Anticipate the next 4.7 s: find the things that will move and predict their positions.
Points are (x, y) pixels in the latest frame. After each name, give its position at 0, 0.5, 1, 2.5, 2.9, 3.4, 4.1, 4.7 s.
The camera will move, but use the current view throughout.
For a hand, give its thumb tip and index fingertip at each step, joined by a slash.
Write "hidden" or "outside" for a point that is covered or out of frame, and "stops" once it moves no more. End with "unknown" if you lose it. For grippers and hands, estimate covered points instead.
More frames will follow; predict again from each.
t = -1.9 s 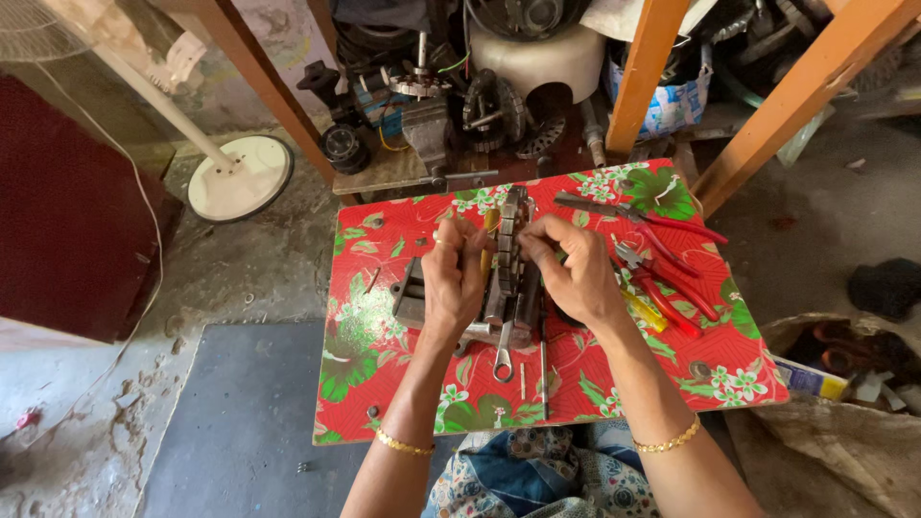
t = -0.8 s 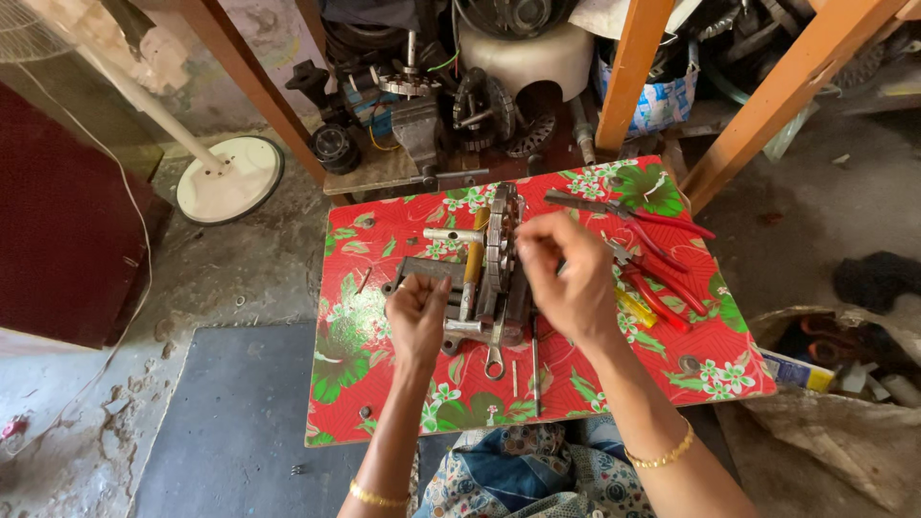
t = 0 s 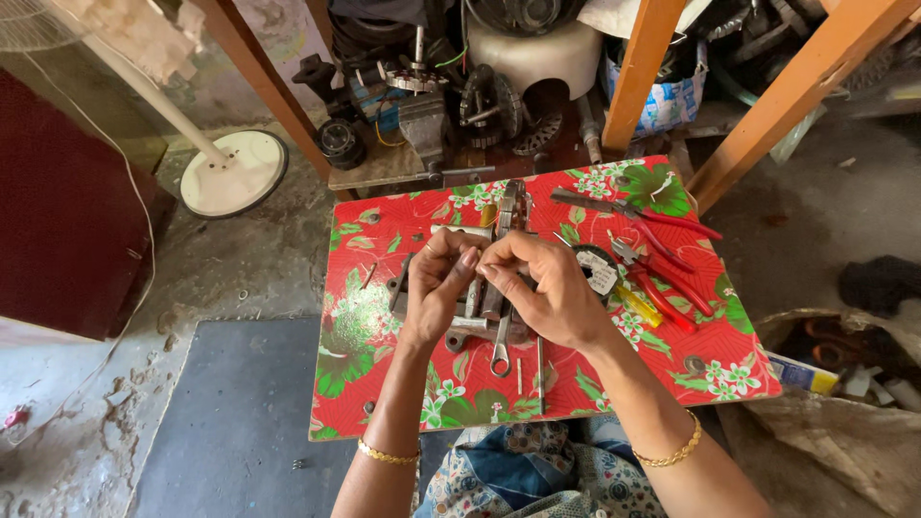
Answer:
thin copper winding wire: (478, 262) (518, 232) (515, 208) (517, 210) (519, 208) (518, 207) (526, 208) (531, 228)
left hand: (472, 254)/(476, 253) (482, 227)/(479, 234) (470, 209)/(472, 217) (446, 206)/(451, 213) (463, 198)/(464, 205) (455, 192)/(458, 199) (445, 201)/(446, 217) (473, 239)/(470, 235)
right hand: (487, 271)/(489, 273) (525, 234)/(536, 236) (523, 211)/(534, 214) (526, 216)/(535, 218) (529, 213)/(537, 218) (531, 212)/(538, 214) (538, 212)/(539, 214) (553, 217)/(541, 213)

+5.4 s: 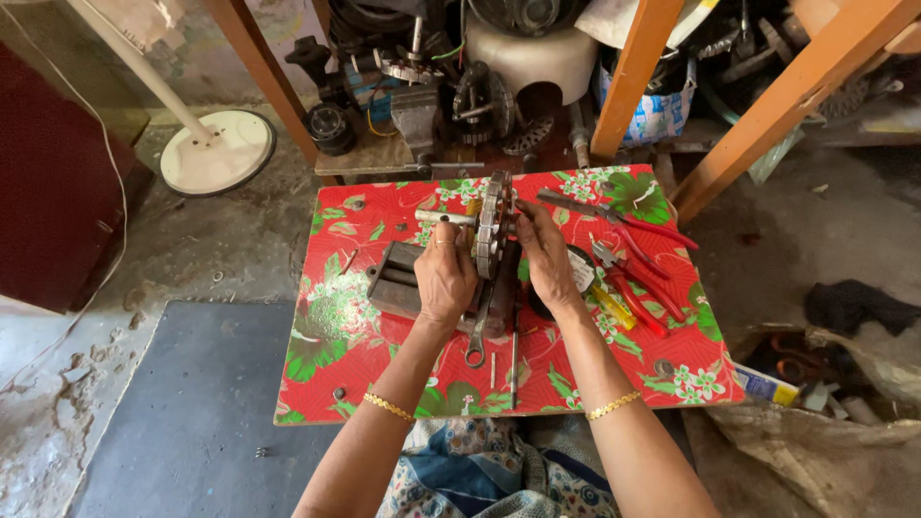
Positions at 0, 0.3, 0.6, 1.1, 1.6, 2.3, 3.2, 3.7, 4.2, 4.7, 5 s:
right hand: (523, 218)/(515, 203) (521, 218)/(512, 206) (522, 218)/(513, 207) (524, 218)/(512, 213) (526, 218)/(514, 215) (538, 234)/(550, 200) (534, 236)/(544, 203) (526, 242)/(541, 203) (547, 231)/(543, 203) stops

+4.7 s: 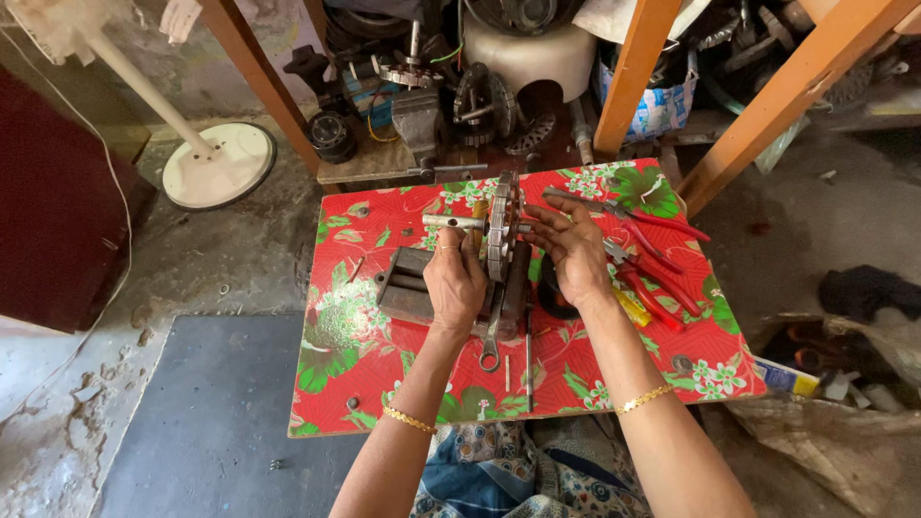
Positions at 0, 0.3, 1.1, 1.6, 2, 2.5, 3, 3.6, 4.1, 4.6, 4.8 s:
thin copper winding wire: (520, 226) (517, 227) (521, 229) (510, 243) (446, 265) (497, 225) (508, 214) stops
left hand: (467, 237)/(463, 240) (469, 238)/(465, 241) (474, 257)/(470, 263) (419, 276)/(425, 284) (430, 282)/(431, 273) (461, 222)/(461, 220) (469, 205)/(466, 218) (455, 205)/(456, 214) (446, 198)/(450, 198) (440, 181)/(438, 185) (422, 206)/(420, 210)
right hand: (550, 231)/(548, 200) (551, 234)/(548, 201) (548, 232)/(548, 203) (582, 224)/(596, 203) (456, 275)/(453, 258) (507, 229)/(509, 222) (516, 213)/(524, 213) (527, 216)/(528, 214) stops

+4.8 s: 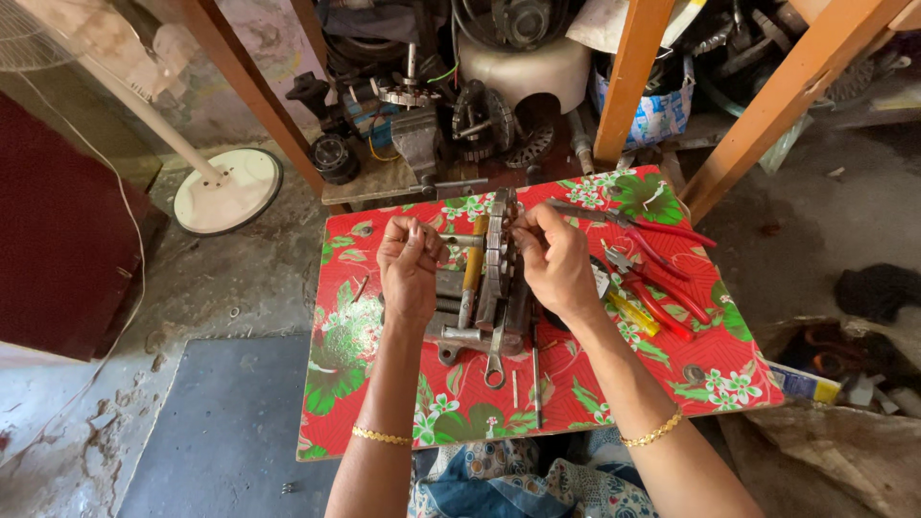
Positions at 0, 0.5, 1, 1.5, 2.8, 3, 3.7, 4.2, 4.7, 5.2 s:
thin copper winding wire: (501, 227) (467, 262) (458, 278) (494, 239) (510, 217) (509, 218) (511, 227) (488, 270) (455, 280) (508, 236)
left hand: (417, 227)/(415, 231) (435, 263)/(438, 267) (427, 253)/(432, 261) (468, 236)/(466, 245) (455, 224)/(460, 236) (448, 215)/(457, 224) (440, 224)/(442, 235) (444, 264)/(449, 272) (430, 281)/(432, 259) (472, 235)/(470, 244)
right hand: (519, 232)/(522, 229) (490, 276)/(486, 264) (466, 285)/(467, 278) (501, 241)/(504, 237) (520, 215)/(527, 222) (520, 222)/(527, 223) (522, 233)/(522, 233) (510, 266)/(509, 265) (468, 289)/(467, 272) (518, 237)/(517, 248)

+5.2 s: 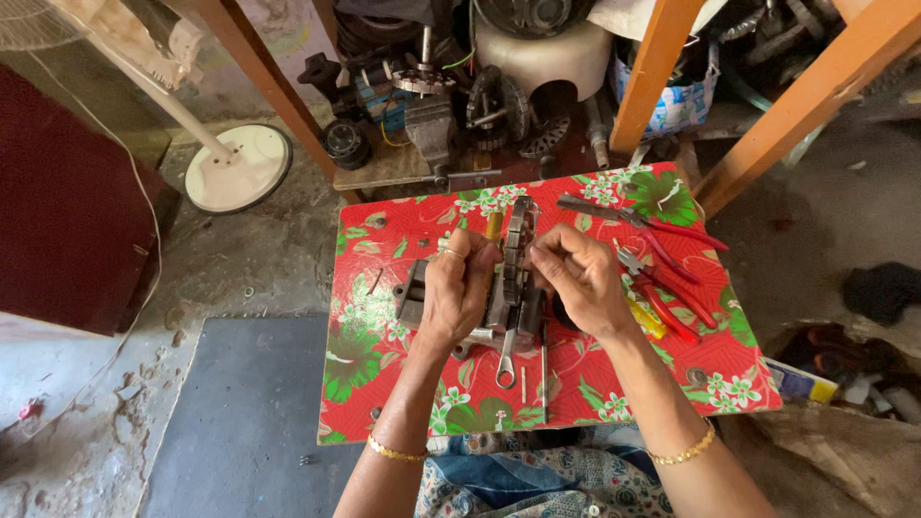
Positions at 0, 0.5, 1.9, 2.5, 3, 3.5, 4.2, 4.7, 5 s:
thin copper winding wire: (524, 250) (516, 247) (525, 237) (491, 262) (475, 287) (510, 258) (516, 253) (520, 230) (520, 235)
left hand: (487, 248)/(485, 257) (477, 238)/(477, 248) (468, 228)/(468, 239) (450, 267)/(453, 276) (456, 271)/(466, 278) (501, 250)/(493, 251) (494, 238)/(487, 247) (493, 218)/(485, 235) (484, 220)/(481, 234)
right hand: (534, 253)/(533, 263) (525, 246)/(538, 247) (535, 242)/(538, 243) (516, 271)/(513, 262) (488, 298)/(488, 288) (521, 264)/(525, 263) (526, 256)/(531, 253) (528, 232)/(540, 233) (528, 239)/(534, 238)

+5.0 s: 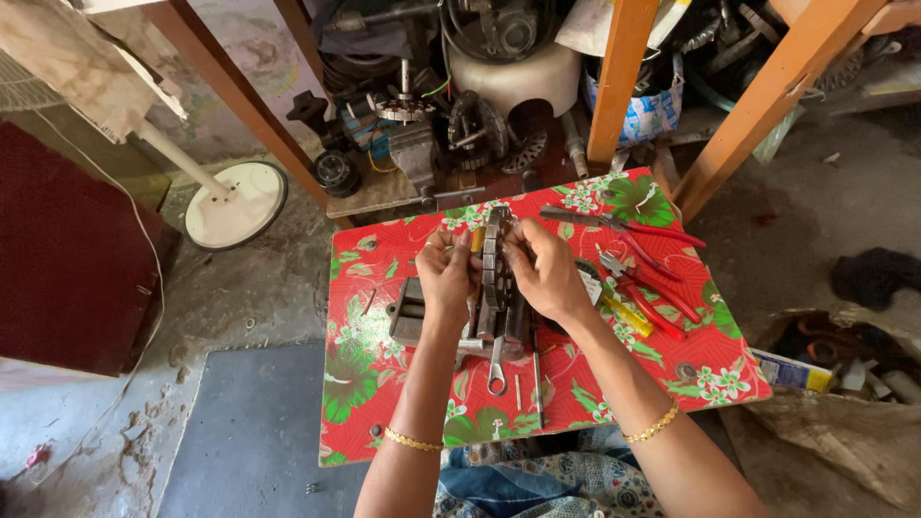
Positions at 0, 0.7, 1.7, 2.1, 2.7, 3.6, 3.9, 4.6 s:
thin copper winding wire: (499, 243) (488, 268) (487, 260) (494, 249) (497, 244) (500, 239) (500, 246) (521, 269)
left hand: (465, 232)/(463, 245) (437, 291)/(438, 304) (468, 249)/(460, 256) (474, 244)/(464, 250) (473, 247)/(465, 252) (466, 234)/(467, 248) (458, 259)/(459, 276) (466, 299)/(466, 318)
right hand: (507, 247)/(513, 245) (503, 263)/(505, 258) (497, 262)/(500, 261) (504, 251)/(509, 251) (507, 244)/(510, 244) (508, 240)/(513, 242) (508, 243)/(511, 241) (549, 248)/(546, 243)

